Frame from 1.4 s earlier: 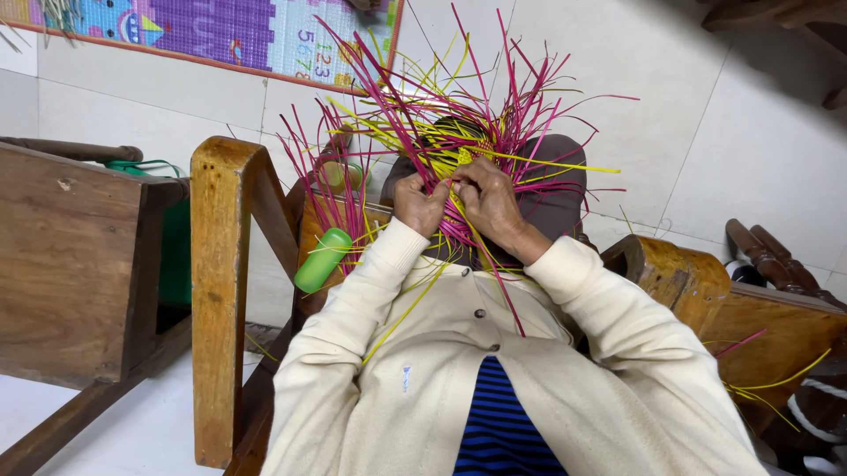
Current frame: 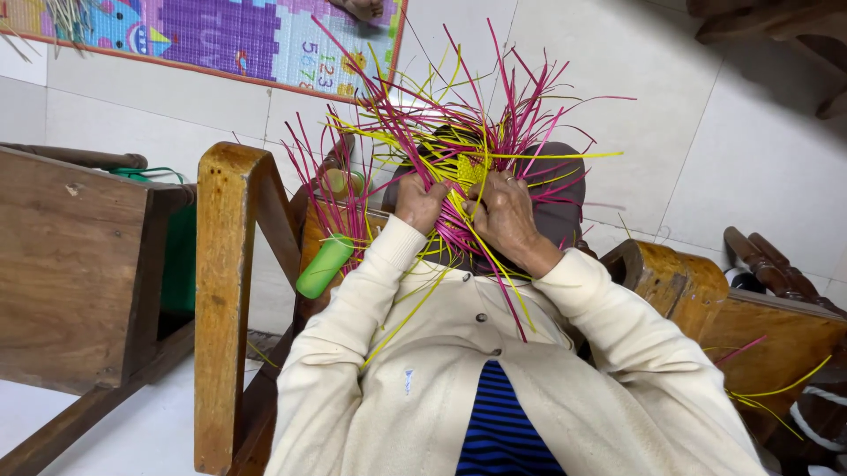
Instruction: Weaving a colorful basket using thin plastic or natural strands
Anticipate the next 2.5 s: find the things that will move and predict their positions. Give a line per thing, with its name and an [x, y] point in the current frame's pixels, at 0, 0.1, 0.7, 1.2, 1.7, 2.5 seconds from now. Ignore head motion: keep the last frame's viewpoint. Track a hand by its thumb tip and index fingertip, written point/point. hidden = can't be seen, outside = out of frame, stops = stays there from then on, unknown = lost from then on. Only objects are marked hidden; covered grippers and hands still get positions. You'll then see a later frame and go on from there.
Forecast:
right hand: [467, 204]/[471, 197] [469, 203]/[473, 200] [457, 171]/[452, 184] [454, 187]/[449, 172] [480, 216]/[465, 222] [463, 193]/[460, 184]

